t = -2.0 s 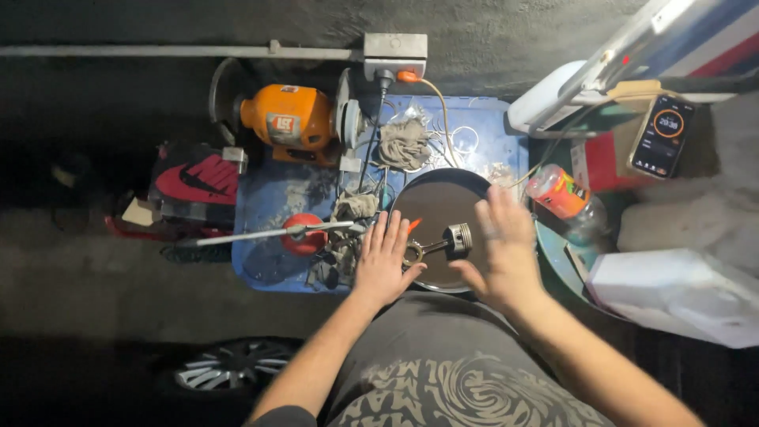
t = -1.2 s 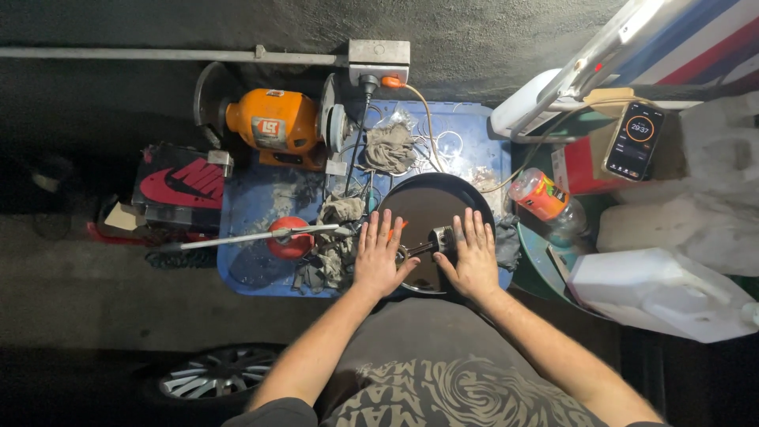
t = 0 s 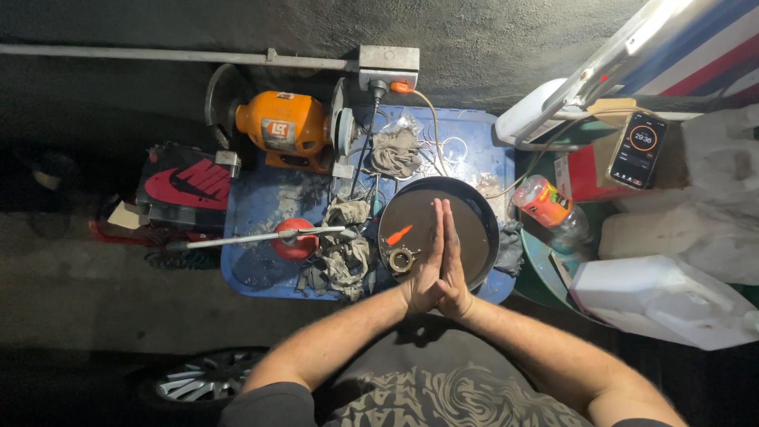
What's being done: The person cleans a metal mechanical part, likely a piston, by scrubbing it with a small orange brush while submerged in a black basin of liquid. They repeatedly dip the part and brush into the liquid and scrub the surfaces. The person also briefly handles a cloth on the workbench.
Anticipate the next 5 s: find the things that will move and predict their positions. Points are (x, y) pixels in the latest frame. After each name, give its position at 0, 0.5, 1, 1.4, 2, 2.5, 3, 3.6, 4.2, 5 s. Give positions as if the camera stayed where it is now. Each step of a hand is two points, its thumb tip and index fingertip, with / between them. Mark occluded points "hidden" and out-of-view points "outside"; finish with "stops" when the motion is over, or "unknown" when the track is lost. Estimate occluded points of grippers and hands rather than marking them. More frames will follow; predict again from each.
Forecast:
metal piston with connecting rod: (417, 255) (417, 255) (417, 255) (417, 255) (417, 255) (417, 255) (425, 232) (464, 220) (464, 228) (467, 194)
orange-handled screwdriver: (400, 235) (400, 235) (400, 235) (400, 235) (400, 235) (400, 235) (400, 235) (400, 235) (408, 236) (421, 237)
left hand: (441, 292)/(439, 208) (448, 297)/(440, 214) (450, 295)/(441, 216) (439, 289)/(436, 210) (414, 276)/(415, 206) (391, 260)/(388, 208) (424, 264)/(421, 248) (442, 252)/(435, 244) (411, 228)/(410, 226) (412, 251)/(412, 243)
right hand: (439, 289)/(449, 209) (441, 290)/(447, 212) (440, 286)/(448, 213) (438, 287)/(444, 213) (475, 279)/(467, 209) (470, 269)/(472, 215) (439, 257)/(454, 242) (450, 233)/(455, 234) (452, 227)/(442, 244) (440, 231)/(457, 247)

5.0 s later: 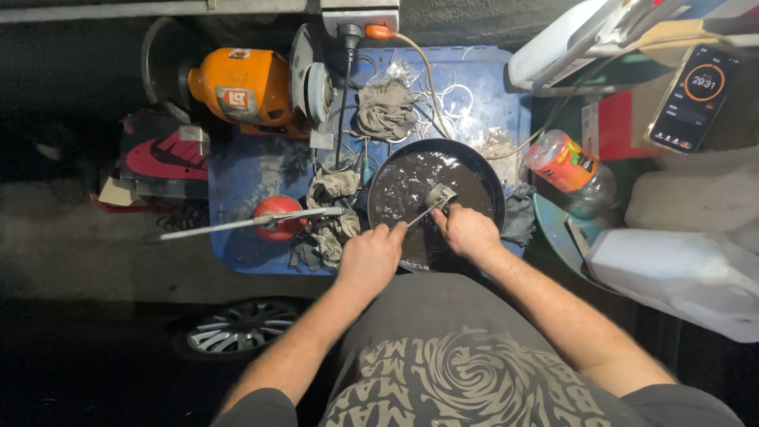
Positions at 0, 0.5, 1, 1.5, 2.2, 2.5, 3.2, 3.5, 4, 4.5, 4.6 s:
metal piston with connecting rod: (444, 202) (441, 201) (441, 201) (437, 205) (421, 224) (419, 226) (419, 223) (415, 225) stops
red oil can with long metal lever: (279, 218) (279, 218) (279, 218) (279, 218) (279, 218) (279, 218) (279, 218) (279, 218) (235, 222) (230, 195) (225, 200)
slim pen-like tool with red band: hidden hidden hidden hidden hidden hidden (348, 264) (371, 254) stops
left hand: (399, 239)/(399, 230) (397, 241)/(403, 231) (399, 239)/(403, 227) (389, 224)/(393, 215) (364, 260)/(356, 244) (355, 251)/(350, 246) (350, 263)/(345, 258) (322, 241)/(301, 246) (261, 224)/(206, 221) (259, 197)/(204, 206) (267, 208)/(223, 214)

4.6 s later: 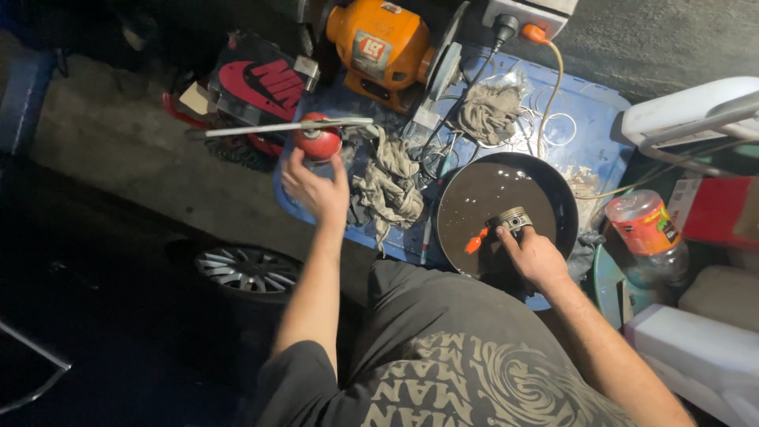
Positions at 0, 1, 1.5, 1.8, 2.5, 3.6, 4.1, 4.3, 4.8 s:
large crumpled grey rag: (390, 193) (363, 190) (372, 198) stops
small crumpled grey rag: (395, 154) (395, 154) (395, 154) (395, 154) (395, 154) (395, 154) (395, 154) (389, 153) (417, 162)
balled-up grey-brown rag: (489, 114) (489, 114) (489, 114) (489, 114) (489, 114) (472, 111) (322, 168) (322, 183) (322, 183)
left hand: (348, 161)/(308, 151) (345, 197)/(344, 182) (366, 208)/(362, 207) (365, 205)/(360, 205) (471, 147)/(468, 147) (470, 90)/(473, 80) (356, 147)/(345, 155) (410, 174)/(404, 169) (429, 147)/(425, 149)

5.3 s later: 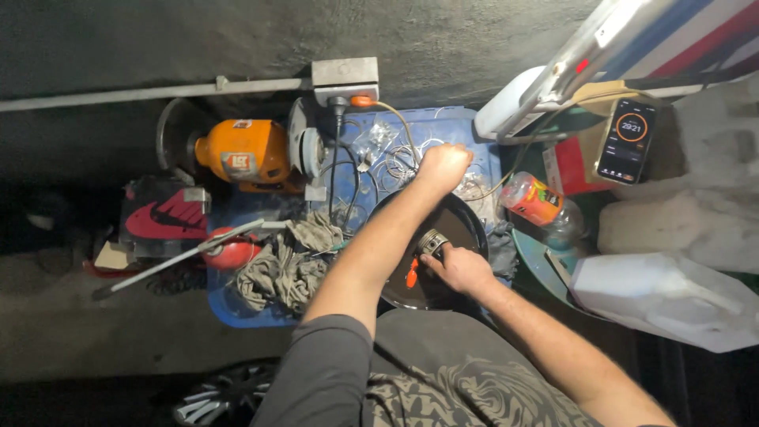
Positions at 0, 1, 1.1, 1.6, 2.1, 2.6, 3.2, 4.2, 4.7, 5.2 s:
metal piston with connecting rod: (434, 247) (433, 246) (432, 247) (435, 243) (457, 238) (454, 249) (448, 243) (420, 253) (423, 260) (424, 260)
small teal-handled brush: hidden (343, 255) (344, 247) (361, 282) hidden hidden hidden (398, 245) (399, 249) (404, 248)
left hand: (465, 159)/(463, 163) (333, 265)/(328, 263) (333, 260)/(328, 261) (360, 292)/(354, 293) (425, 262)/(408, 230) (461, 294)/(463, 269) (399, 259)/(394, 256) (398, 242)/(387, 242) (397, 246)/(386, 244) (408, 247)/(399, 250)
right hand: (425, 256)/(447, 257) (423, 256)/(447, 257) (423, 257)/(447, 258) (425, 253)/(448, 259) (445, 246)/(461, 259) (443, 260)/(460, 268) (435, 258)/(456, 260) (409, 276)/(434, 252) (420, 283)/(440, 254) (417, 281)/(438, 257)

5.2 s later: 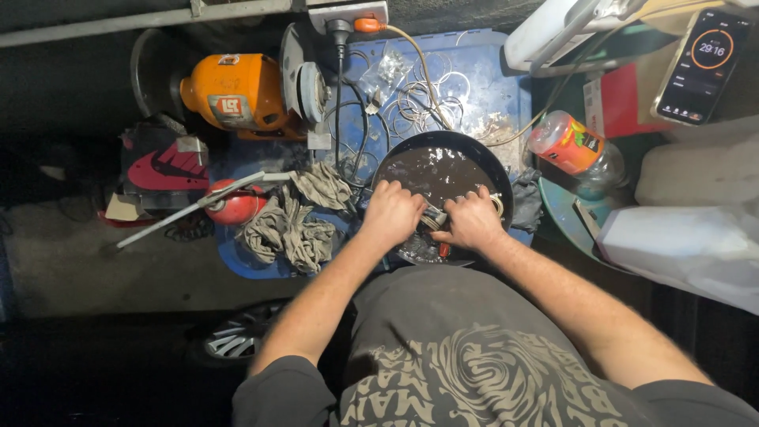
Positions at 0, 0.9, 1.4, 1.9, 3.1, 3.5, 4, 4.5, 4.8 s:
metal piston with connecting rod: (439, 216) (466, 211) (460, 207) stops
left hand: (423, 204)/(413, 206) (424, 198)/(412, 201) (437, 195)/(426, 200) (445, 190)/(435, 203) (451, 193)/(440, 204) (448, 191)/(438, 202) (452, 193)/(440, 204) (453, 192)/(440, 202) (444, 196)/(434, 200)
right hand: (431, 239)/(454, 212) (459, 234)/(488, 210) (457, 235)/(483, 210) (450, 230)/(478, 214) stops

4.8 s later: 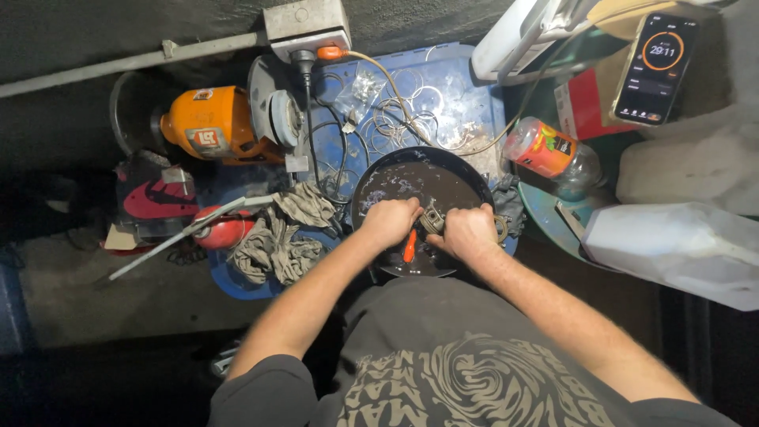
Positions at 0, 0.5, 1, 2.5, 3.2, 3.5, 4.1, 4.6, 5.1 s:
left hand: (418, 208)/(411, 213) (417, 208)/(411, 211) (419, 208)/(411, 216) (428, 202)/(418, 219) stops

